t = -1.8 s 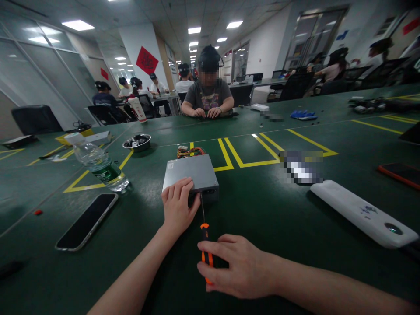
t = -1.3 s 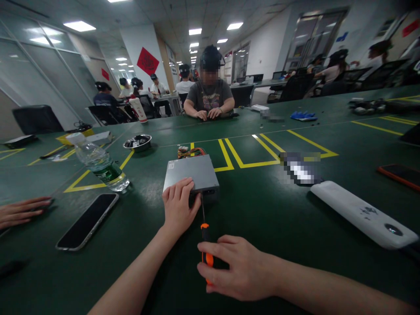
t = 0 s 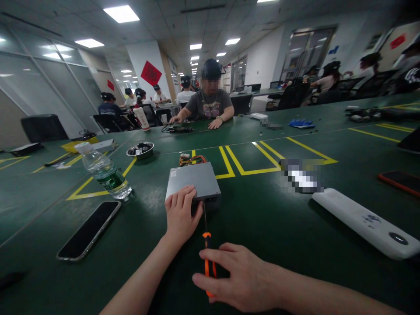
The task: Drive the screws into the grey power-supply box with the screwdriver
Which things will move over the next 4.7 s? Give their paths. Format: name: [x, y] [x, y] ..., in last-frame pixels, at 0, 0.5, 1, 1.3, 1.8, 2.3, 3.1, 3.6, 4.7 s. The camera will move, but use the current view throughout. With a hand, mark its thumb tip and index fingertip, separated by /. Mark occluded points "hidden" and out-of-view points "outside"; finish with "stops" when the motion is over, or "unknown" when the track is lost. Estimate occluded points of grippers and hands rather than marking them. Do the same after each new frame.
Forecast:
orange and black screwdriver: [208, 248] [208, 248] [210, 248] [214, 247] [212, 249] [210, 249] [214, 246] [214, 247] [231, 248]
right hand: [212, 301]/[198, 278] [209, 304]/[200, 278] [215, 295]/[203, 276] [217, 303]/[214, 272] [216, 309]/[212, 271] [214, 309]/[209, 273] [220, 296]/[218, 276] [219, 304]/[217, 273] [244, 293]/[237, 274]

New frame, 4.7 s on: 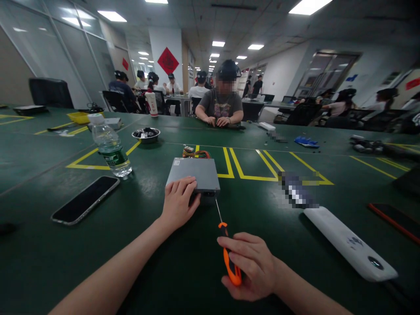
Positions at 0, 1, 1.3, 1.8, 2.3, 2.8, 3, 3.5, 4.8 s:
orange and black screwdriver: [225, 238] [225, 234] [219, 236] [217, 237] [219, 236] [218, 237] [219, 237] [216, 236] [211, 236]
right hand: [230, 279]/[227, 261] [227, 271]/[226, 255] [221, 278]/[210, 256] [216, 283]/[208, 256] [219, 286]/[218, 257] [218, 288]/[213, 255] [219, 282]/[214, 259] [216, 277]/[214, 262] [212, 278]/[203, 257]

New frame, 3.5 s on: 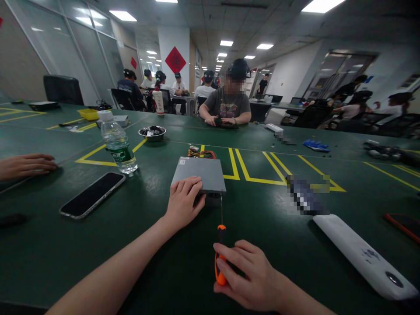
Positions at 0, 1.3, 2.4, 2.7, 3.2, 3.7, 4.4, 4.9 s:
orange and black screwdriver: [222, 240] [216, 239] [221, 240] [215, 240] [217, 239] [219, 241] [214, 239] [210, 240]
right hand: [221, 283]/[219, 266] [216, 283]/[207, 260] [220, 283]/[217, 266] [213, 280]/[207, 258] [215, 280]/[207, 258] [224, 284]/[221, 269] [217, 274]/[215, 265] [214, 273]/[204, 267]

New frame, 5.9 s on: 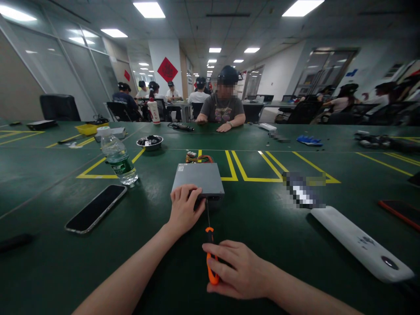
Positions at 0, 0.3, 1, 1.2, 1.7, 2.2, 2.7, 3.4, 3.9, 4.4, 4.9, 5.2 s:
right hand: [211, 291]/[209, 265] [211, 286]/[207, 269] [214, 291]/[212, 267] [211, 285]/[202, 268] [209, 288]/[204, 269] [209, 285]/[205, 271] [209, 287]/[207, 269] [211, 293]/[214, 267] [212, 290]/[216, 266] [214, 301]/[213, 258] [213, 287]/[213, 264] [211, 288]/[204, 262]

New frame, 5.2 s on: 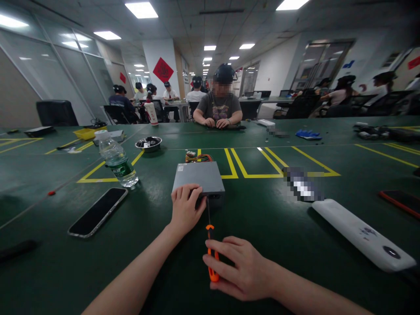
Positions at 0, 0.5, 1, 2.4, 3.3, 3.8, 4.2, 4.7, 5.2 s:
orange and black screwdriver: [211, 239] [214, 238] [214, 238] [213, 240] [235, 239] [235, 234] [229, 236] stops
right hand: [215, 286]/[207, 260] [213, 285]/[209, 258] [215, 289]/[212, 260] [212, 291]/[210, 259] [241, 286]/[234, 257] [238, 282]/[233, 250] [231, 287]/[229, 261] [231, 286]/[227, 256] [230, 279]/[226, 257]

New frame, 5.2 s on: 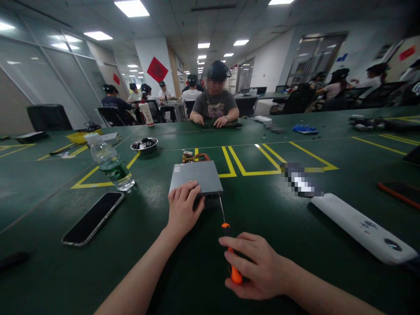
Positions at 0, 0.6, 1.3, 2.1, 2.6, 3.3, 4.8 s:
orange and black screwdriver: [228, 238] [230, 237] [228, 236] [235, 235] [235, 238] [242, 236] [241, 234]
right hand: [231, 283]/[225, 260] [233, 282]/[226, 260] [232, 291]/[221, 259] [247, 286]/[232, 258] [241, 277]/[231, 256] [243, 256]/[238, 235] [244, 253]/[239, 233]

